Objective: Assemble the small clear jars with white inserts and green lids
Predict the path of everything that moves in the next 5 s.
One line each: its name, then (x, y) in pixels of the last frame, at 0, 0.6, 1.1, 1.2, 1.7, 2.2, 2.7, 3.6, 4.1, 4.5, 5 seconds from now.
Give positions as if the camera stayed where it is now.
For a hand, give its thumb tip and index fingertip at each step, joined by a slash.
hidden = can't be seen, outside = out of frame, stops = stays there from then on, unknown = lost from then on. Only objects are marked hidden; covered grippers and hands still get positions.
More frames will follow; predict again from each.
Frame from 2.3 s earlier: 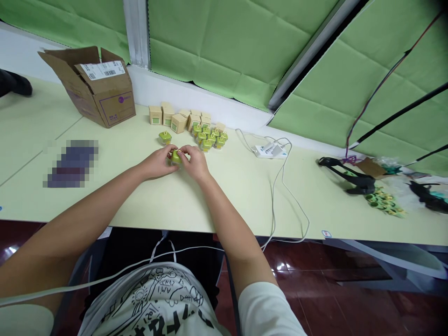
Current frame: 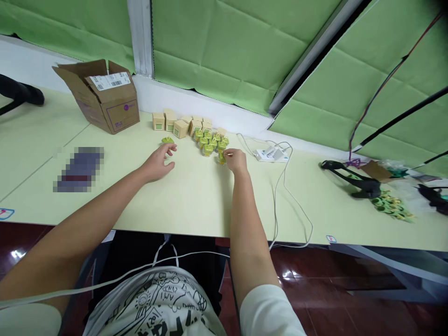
green square lid: (167, 141) (167, 141) (167, 141) (167, 141) (180, 150) (175, 163) (178, 164) (190, 153) (184, 151) stops
small clear jar: (169, 148) (169, 148) (169, 148) (169, 148) (180, 156) (176, 167) (177, 169) hidden hidden hidden hidden
left hand: (174, 165)/(177, 149) (174, 164)/(177, 149) (168, 150)/(162, 136) (171, 153)/(166, 140) (179, 161)/(174, 149) (182, 172)/(181, 151) (184, 174)/(183, 164) (182, 159)/(180, 148) (179, 157)/(180, 148) (178, 160)/(181, 152) (179, 159)/(181, 154)
right hand: (226, 155)/(222, 153) (221, 149)/(217, 147) (240, 141)/(235, 134) (230, 144)/(224, 140) (181, 158)/(183, 145) (180, 158)/(184, 164) (177, 160)/(180, 162) (190, 150)/(190, 150) (187, 146)/(185, 147) (178, 152)/(179, 147) (178, 151)/(179, 148)

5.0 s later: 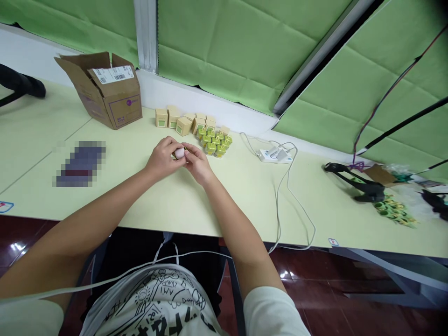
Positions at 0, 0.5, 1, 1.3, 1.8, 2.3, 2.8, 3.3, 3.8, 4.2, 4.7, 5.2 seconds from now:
green square lid: (185, 149) (185, 150) (189, 153) (191, 150) (191, 151) (193, 151) stops
left hand: (181, 156)/(183, 151) (182, 156)/(184, 150) (186, 152)/(181, 144) (182, 145)/(179, 141) (182, 144)/(178, 140) (181, 145)/(178, 141) (175, 144)/(178, 147) (191, 156)/(186, 152) stops
right hand: (181, 148)/(182, 145) (183, 147)/(181, 144) (188, 144)/(186, 144) (195, 143)/(192, 142) (195, 148)/(193, 143) (191, 152)/(191, 143) (190, 154)/(188, 142) (196, 155)/(192, 143) (194, 141)/(193, 145) (197, 137)/(194, 147) (196, 138)/(194, 148) (200, 136)/(194, 145)

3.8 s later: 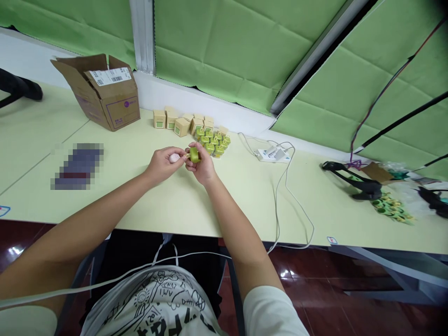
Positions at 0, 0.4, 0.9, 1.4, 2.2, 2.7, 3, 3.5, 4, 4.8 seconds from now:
green square lid: (194, 155) (195, 155) (194, 156) (193, 155) (188, 149) (183, 154) (183, 154) (182, 152) (183, 157) (182, 167)
white insert: (174, 158) (175, 157) (175, 157) (175, 158) (171, 152) (174, 157) (174, 158) (171, 157) (173, 159) (175, 169)
left hand: (188, 157)/(186, 156) (190, 156)/(186, 156) (189, 157)/(186, 157) (190, 157)/(187, 155) (181, 153)/(181, 146) (185, 161)/(186, 147) (183, 161)/(185, 148) (182, 161)/(180, 147) (182, 164)/(182, 153) (182, 174)/(180, 165)
right hand: (192, 142)/(191, 146) (195, 138)/(193, 148) (194, 139)/(192, 148) (198, 137)/(192, 146) (185, 147)/(186, 151) (186, 155)/(186, 155) (187, 154)/(188, 156) (192, 141)/(196, 147) (185, 148)/(189, 152) (190, 159)/(190, 159)

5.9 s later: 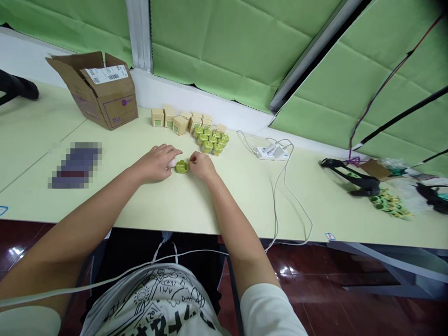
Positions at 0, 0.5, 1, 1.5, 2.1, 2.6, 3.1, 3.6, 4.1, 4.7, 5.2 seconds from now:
green square lid: (181, 166) (181, 166) (181, 166) (181, 166) (182, 167) (185, 165) (175, 151) (172, 150) (174, 151) (175, 156) (176, 158)
left hand: (169, 168)/(181, 155) (167, 158)/(176, 152) (173, 163)/(177, 165) (172, 164)/(180, 163) (177, 168)/(185, 156) (183, 170)/(190, 161) (175, 158)/(179, 144) (174, 157)/(177, 144) (174, 159)/(178, 145) (175, 162)/(182, 152) (175, 164)/(183, 156)
right hand: (193, 162)/(190, 162) (193, 163)/(189, 161) (193, 163)/(189, 161) (194, 162)/(189, 161) (196, 156)/(190, 154) (197, 156)/(191, 151) (192, 150)/(190, 148) (185, 149)/(189, 146) (182, 153)/(180, 151) (182, 158)/(174, 158) (180, 160)/(174, 159)

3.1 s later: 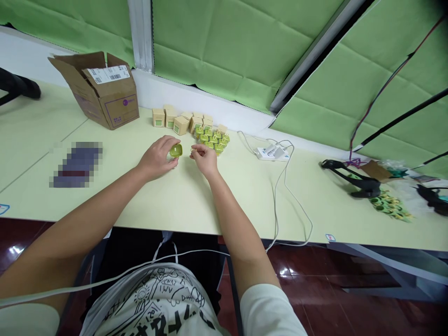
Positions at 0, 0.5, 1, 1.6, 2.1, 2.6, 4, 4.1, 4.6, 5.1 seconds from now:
left hand: (176, 158)/(180, 144) (175, 157)/(178, 144) (175, 159)/(179, 145) (176, 162)/(183, 152) (176, 163)/(184, 156) (176, 163)/(183, 157) (179, 158)/(181, 149) (179, 159)/(182, 150) (180, 159)/(183, 150) (183, 161)/(186, 153)
right hand: (193, 150)/(190, 148) (186, 149)/(190, 146) (182, 153)/(180, 151) (183, 158)/(175, 158) (180, 160)/(175, 159) (180, 160)/(175, 159) (177, 154)/(177, 153) (178, 154)/(176, 153) (177, 152)/(180, 152) (175, 153)/(182, 156)

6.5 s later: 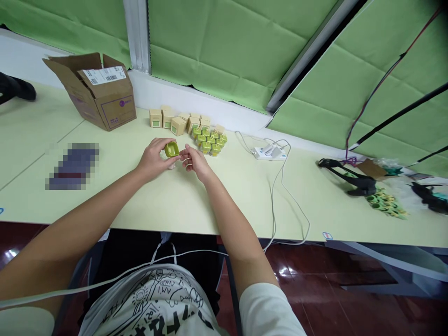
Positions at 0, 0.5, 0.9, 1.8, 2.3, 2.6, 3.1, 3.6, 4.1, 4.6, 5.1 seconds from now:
green square lid: (171, 148) (161, 141) (160, 143) (167, 155) (167, 156) stops
white insert: (172, 166) (172, 162) (179, 150) (177, 151) (172, 153) stops
left hand: (178, 156)/(175, 142) (169, 147)/(163, 134) (168, 148)/(165, 135) (173, 158)/(174, 150) (170, 158)/(173, 144) (169, 159)/(173, 143) (169, 162)/(174, 145) (169, 163)/(174, 145) stops
right hand: (181, 145)/(179, 156) (168, 168)/(172, 163) (176, 154)/(177, 149) (173, 154)/(177, 149) (168, 156)/(173, 150) (167, 158)/(172, 152) (165, 160)/(167, 154) (166, 160)/(167, 153) (166, 160)/(169, 155) (166, 161)/(169, 155) (166, 161)/(174, 153)

